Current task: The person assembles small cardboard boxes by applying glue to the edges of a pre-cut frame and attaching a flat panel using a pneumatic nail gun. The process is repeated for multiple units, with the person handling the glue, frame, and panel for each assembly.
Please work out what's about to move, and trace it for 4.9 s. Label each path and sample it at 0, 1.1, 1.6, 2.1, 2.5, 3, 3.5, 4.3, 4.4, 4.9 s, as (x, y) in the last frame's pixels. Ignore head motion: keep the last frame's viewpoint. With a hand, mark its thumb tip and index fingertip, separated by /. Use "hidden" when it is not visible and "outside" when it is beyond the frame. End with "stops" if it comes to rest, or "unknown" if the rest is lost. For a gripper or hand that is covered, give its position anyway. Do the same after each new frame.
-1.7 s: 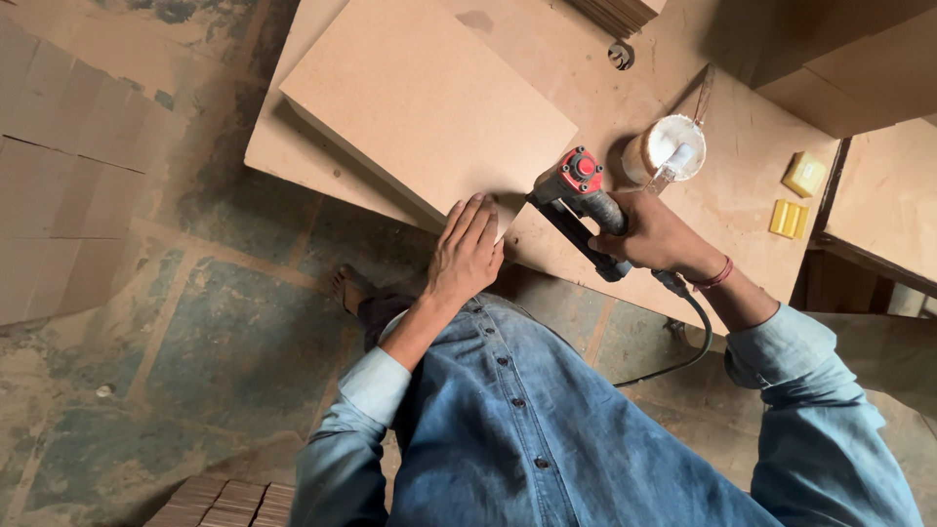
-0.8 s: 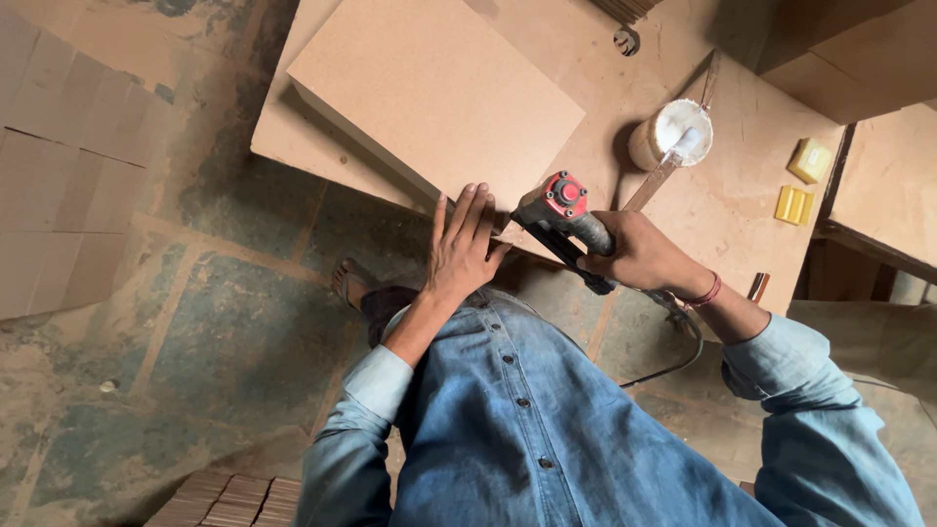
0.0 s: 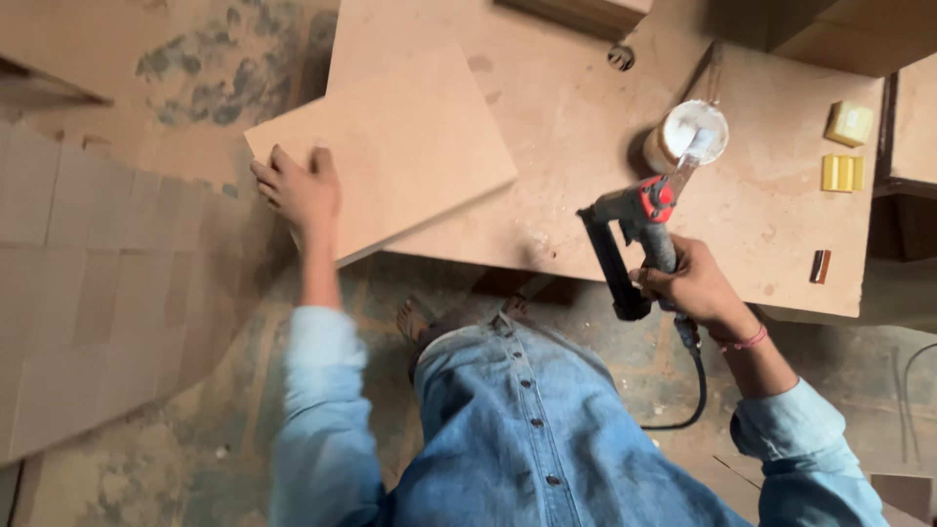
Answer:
shallow brown board box: (388, 154) (439, 150) (438, 155) (445, 150) (450, 145) (452, 148) (452, 151) (460, 155) (471, 159) (466, 169)
red and grey pneumatic nail gun: (638, 234) (641, 124) (636, 121) (628, 151) (622, 173) (619, 187) (606, 229) (623, 230) (637, 234) (611, 268)
left hand: (320, 147)/(270, 142) (561, 184)/(557, 141) (563, 184)/(558, 140) (565, 183)/(552, 155) (558, 207)/(550, 166) (552, 226)/(543, 192) (543, 250)/(529, 218) (439, 224)/(389, 172) (453, 241)/(400, 196) (525, 239)/(536, 227)
right hand: (634, 275)/(635, 259) (655, 159)/(655, 153) (654, 156)/(658, 149) (648, 183)/(655, 171) (646, 202)/(640, 186) (643, 220)/(633, 200) (635, 262)/(620, 242) (626, 265)/(624, 250) (632, 269)/(630, 248) (605, 303)/(606, 281)

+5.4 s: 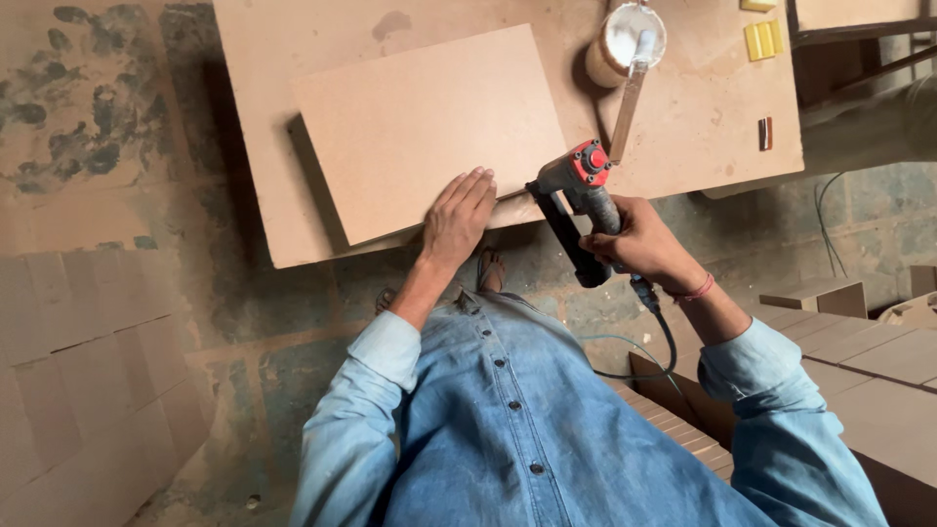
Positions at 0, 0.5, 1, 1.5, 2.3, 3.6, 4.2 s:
shallow brown board box: (430, 136) (430, 135) (433, 136) (433, 137) (423, 136) (445, 185) (409, 94)
red and grey pneumatic nail gun: (580, 205) (560, 211) (531, 225) (505, 230) (448, 245) (695, 132) (687, 97)
left hand: (487, 197)/(492, 184) (469, 205)/(475, 192) (440, 217)/(446, 204) (409, 229)/(415, 213) (365, 236)/(372, 226) (389, 276)/(386, 271) (346, 236)/(295, 203)
right hand: (588, 243)/(578, 217) (561, 249)/(556, 222) (533, 265)/(530, 241) (505, 272)/(503, 248) (450, 288)/(453, 272) (697, 132)/(693, 131) (617, 92)/(608, 92)

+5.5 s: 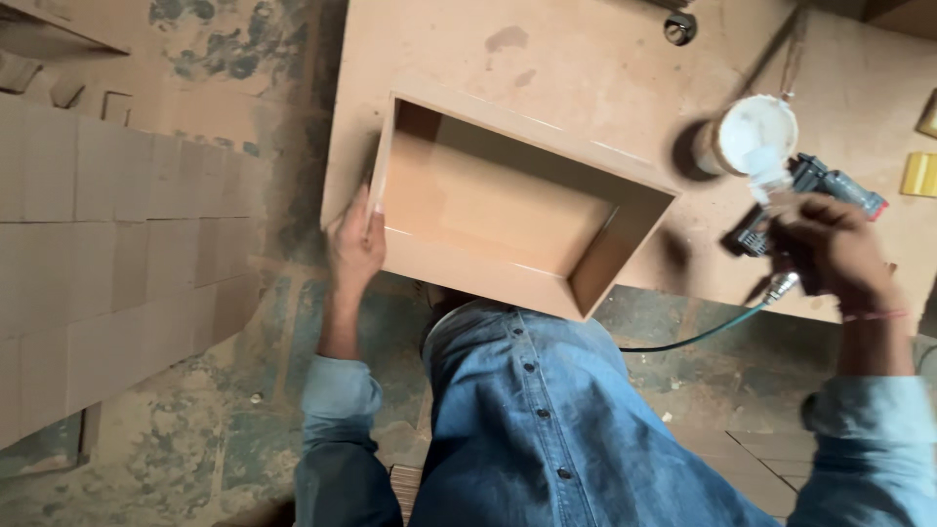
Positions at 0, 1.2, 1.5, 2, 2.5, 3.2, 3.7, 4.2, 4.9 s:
shallow brown board box: (512, 205) (505, 148) (498, 148) (490, 166) (492, 167) (500, 168) (494, 133) (478, 141) (471, 144)
wooden glue applicator with white tip: (783, 212) (651, 171) (640, 270) (540, 295) (506, 285) (465, 308) (557, 281) (510, 312) (523, 315)
left hand: (377, 205)/(370, 178) (374, 140)/(368, 106) (377, 142)/(371, 114) (387, 169)/(382, 161) (326, 163)/(341, 149) (427, 85)/(417, 61) (420, 215)/(406, 153) (416, 224)/(407, 190) (436, 233)/(428, 207)
right hand: (787, 219)/(773, 217) (653, 181)/(634, 150) (640, 272)/(626, 249) (559, 304)/(565, 280) (503, 286)/(518, 268) (469, 301)/(466, 282) (547, 295)/(558, 268) (524, 323)/(520, 291) (513, 319)/(528, 295)

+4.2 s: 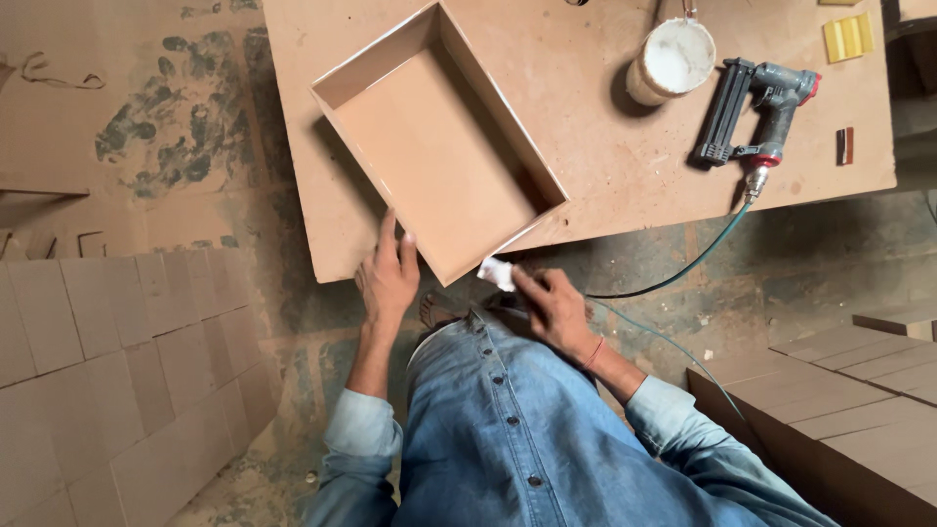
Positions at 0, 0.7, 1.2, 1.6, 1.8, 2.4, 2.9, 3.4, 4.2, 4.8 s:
shallow brown board box: (439, 143) (434, 151) (444, 169) (445, 172) (445, 172) (445, 172) (439, 171) (447, 158) (454, 157) (457, 154)
wooden glue applicator with white tip: (524, 287) (536, 284) (550, 240) (507, 257) (434, 302) (487, 307) (669, 137) (679, 116) stops
flat brown rectangular panel: hidden hidden hidden hidden hidden hidden outside outside outside (454, 139)
left hand: (410, 237)/(391, 209) (431, 242)/(415, 220) (399, 226)/(387, 202) (344, 238)/(346, 226) (345, 245)/(355, 232) (324, 249)/(344, 240) (354, 244)/(341, 222) (356, 215)/(328, 206) (355, 250)/(326, 241) (405, 257)/(323, 214)
right hand: (541, 294)/(526, 264) (529, 291)/(535, 264) (544, 257)/(551, 224) (504, 271)/(511, 238) (442, 322)/(433, 280) (492, 294)/(484, 303) (683, 110)/(664, 119) (669, 3)/outside outside (580, 138)/(578, 116)

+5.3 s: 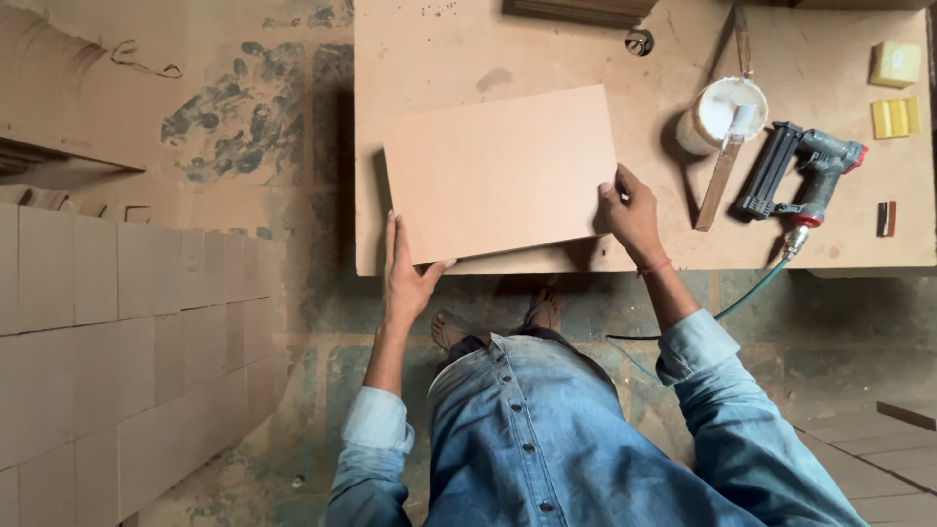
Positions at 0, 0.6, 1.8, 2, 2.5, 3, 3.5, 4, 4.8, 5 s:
red and grey pneumatic nail gun: (804, 171) (804, 171) (800, 190) (797, 224) (666, 256) (661, 260) (598, 267) (530, 274) (466, 283) (473, 284)
left hand: (449, 260)/(396, 213) (432, 264)/(399, 230) (418, 262)/(397, 243) (423, 262)/(402, 243) (432, 262)/(411, 236) (435, 263)/(413, 239) (442, 262)/(417, 239) (436, 262)/(421, 238) (409, 281)/(419, 243) (408, 282)/(419, 242)
right hand: (606, 186)/(610, 165) (623, 236)/(625, 224) (800, 191)/(798, 186) (787, 244)/(786, 248) (658, 293)/(660, 269) (651, 300)/(656, 282) (597, 308)/(599, 286) (531, 315)/(539, 305) (467, 325)/(474, 311) (474, 326)/(481, 312)

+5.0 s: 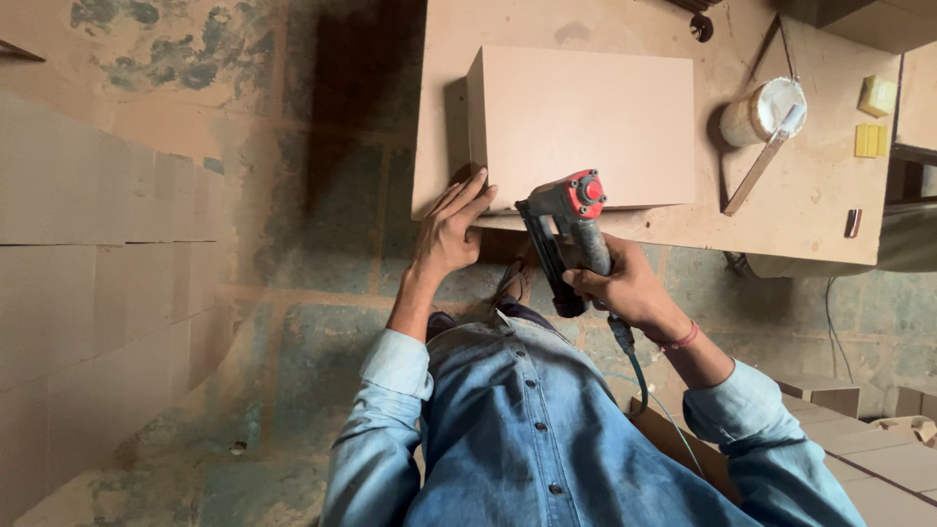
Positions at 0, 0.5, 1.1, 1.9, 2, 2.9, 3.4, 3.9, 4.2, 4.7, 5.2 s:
shallow brown board box: (581, 132) (581, 138) (564, 166) (557, 175) (557, 174) (560, 173) (560, 170) (555, 172) (534, 170) stops
red and grey pneumatic nail gun: (565, 234) (721, 236) (798, 186) (767, 149) (771, 146) (760, 144) (760, 156) (753, 138) (752, 141) (740, 143) (738, 143)
flat brown rectangular panel: (587, 127) (583, 134) (564, 161) (557, 171) (556, 170) (559, 169) (560, 166) (554, 168) (533, 165) stops
left hand: (466, 229)/(492, 187) (558, 180)/(531, 143) (677, 158)/(675, 108) (676, 169)/(676, 143) (679, 166)/(675, 144) (681, 168)/(679, 140) (667, 197)/(660, 159) (675, 163)/(669, 140) (654, 172)/(651, 143) stops
right hand: (569, 276)/(573, 263) (704, 269)/(713, 268) (793, 222)/(797, 210) (787, 184)/(774, 166) (791, 180)/(775, 160) (784, 177)/(772, 161) (785, 190)/(768, 171) (780, 173)/(771, 159) (777, 173)/(765, 156) (763, 177)/(750, 158) (761, 177)/(755, 163)

